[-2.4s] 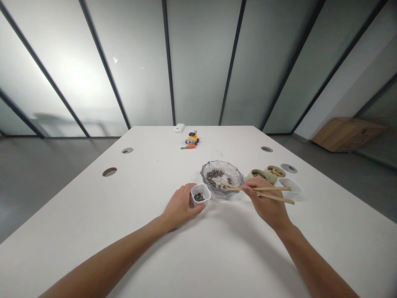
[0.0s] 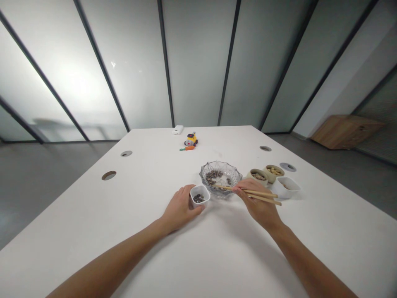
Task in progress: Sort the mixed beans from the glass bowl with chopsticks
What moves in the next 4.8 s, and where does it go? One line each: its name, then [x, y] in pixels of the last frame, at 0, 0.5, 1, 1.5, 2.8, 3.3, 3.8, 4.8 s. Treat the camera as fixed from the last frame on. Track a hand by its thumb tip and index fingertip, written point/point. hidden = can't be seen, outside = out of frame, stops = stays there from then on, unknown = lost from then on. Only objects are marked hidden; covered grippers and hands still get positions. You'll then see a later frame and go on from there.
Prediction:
pair of wooden chopsticks: [247, 193] [257, 191] [245, 195] [247, 194] [244, 197] [242, 195] [239, 197] [235, 192]
right hand: [235, 187]/[233, 192] [245, 182]/[241, 189] [231, 190]/[231, 194] [234, 189]/[234, 194] [232, 193]/[229, 194] [231, 193]/[228, 193] [229, 193]/[226, 195] [226, 191]/[224, 193]

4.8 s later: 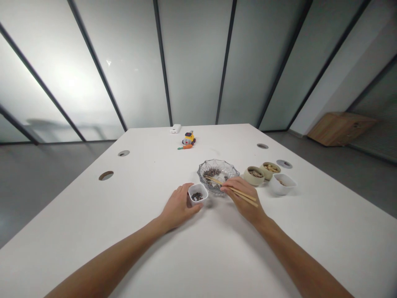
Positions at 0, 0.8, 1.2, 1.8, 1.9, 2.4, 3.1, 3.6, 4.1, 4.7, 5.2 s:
small white square cup: [198, 195] [198, 195] [198, 194] [198, 194] [198, 194] [198, 194] [199, 195] [199, 195] [199, 194] [193, 193] [177, 186]
pair of wooden chopsticks: [232, 190] [236, 187] [249, 186] [232, 181] [232, 181] [241, 181] [235, 179] [236, 179] [236, 182] [257, 187] [210, 219]
left hand: [200, 205]/[197, 189] [200, 204]/[198, 189] [200, 205]/[197, 191] [200, 205]/[197, 191] [200, 205]/[197, 191] [200, 205]/[197, 190] [200, 205]/[198, 191] [200, 205]/[197, 191] [200, 206]/[197, 190] [195, 201]/[192, 188] [179, 193]/[174, 183]
right hand: [224, 189]/[222, 190] [228, 185]/[225, 187] [238, 180]/[234, 184] [224, 180]/[223, 182] [223, 180]/[223, 183] [231, 177]/[228, 180] [229, 177]/[228, 179] [229, 178]/[228, 180] [226, 180]/[226, 184] [247, 178]/[243, 185] [202, 214]/[200, 212]

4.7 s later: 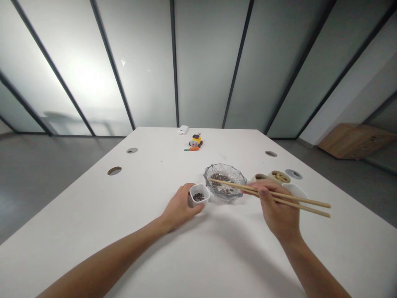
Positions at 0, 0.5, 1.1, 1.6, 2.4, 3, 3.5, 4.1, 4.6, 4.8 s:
small white square cup: [200, 195] [183, 186] [184, 187] [184, 188] [184, 188] [185, 188] [189, 192] stops
pair of wooden chopsticks: [269, 195] [217, 223] [210, 215] [213, 222] [217, 223] [224, 224] [251, 190] [252, 187] stops
left hand: [202, 204]/[199, 190] [185, 194]/[181, 183] [186, 196]/[182, 185] [186, 195]/[182, 186] [186, 196]/[183, 185] [187, 197]/[184, 185] [190, 201]/[187, 187] stops
right hand: [259, 185]/[253, 191] [209, 217]/[207, 215] [205, 211]/[203, 211] [205, 218]/[205, 215] [208, 217]/[208, 218] [214, 217]/[208, 216] [243, 185]/[242, 188] [245, 182]/[242, 185] [241, 182]/[238, 185] [244, 181]/[240, 184]

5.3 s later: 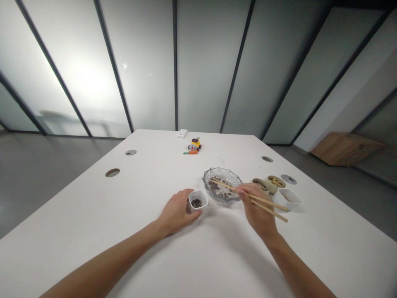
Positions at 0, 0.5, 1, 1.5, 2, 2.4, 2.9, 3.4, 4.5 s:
pair of wooden chopsticks: [249, 196] [239, 193] [240, 192] [240, 193] [250, 194] [246, 194] [253, 191] [256, 194] [244, 196]
right hand: [238, 190]/[234, 193] [231, 190]/[228, 193] [233, 189]/[230, 190] [232, 188]/[230, 191] [239, 188]/[236, 190] [236, 189]/[234, 193] [246, 182]/[242, 188] [244, 186]/[241, 191] [234, 193]/[233, 196]

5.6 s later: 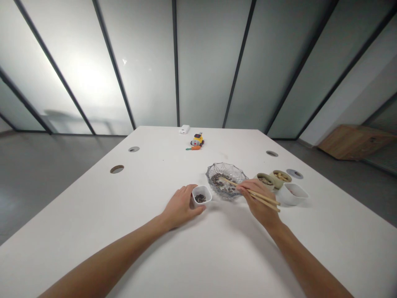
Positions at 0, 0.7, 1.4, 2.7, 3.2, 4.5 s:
pair of wooden chopsticks: [249, 192] [243, 196] [251, 190] [253, 191] [247, 184] [251, 185]
right hand: [239, 187]/[237, 190] [232, 192]/[230, 192] [239, 186]/[238, 188] [243, 183]/[238, 188] [240, 180]/[238, 183] [243, 180]/[239, 182]

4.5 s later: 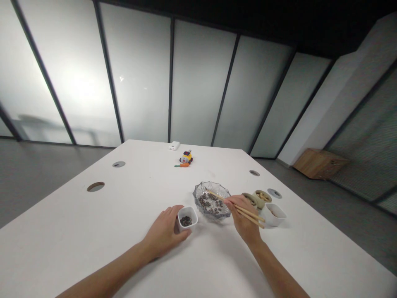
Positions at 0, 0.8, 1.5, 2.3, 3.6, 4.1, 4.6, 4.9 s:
right hand: [228, 202]/[224, 204] [231, 203]/[230, 208] [230, 207]/[227, 212] [227, 205]/[226, 208] [227, 206]/[225, 208] [224, 208]/[223, 211] [223, 210]/[221, 212] [230, 205]/[228, 208]

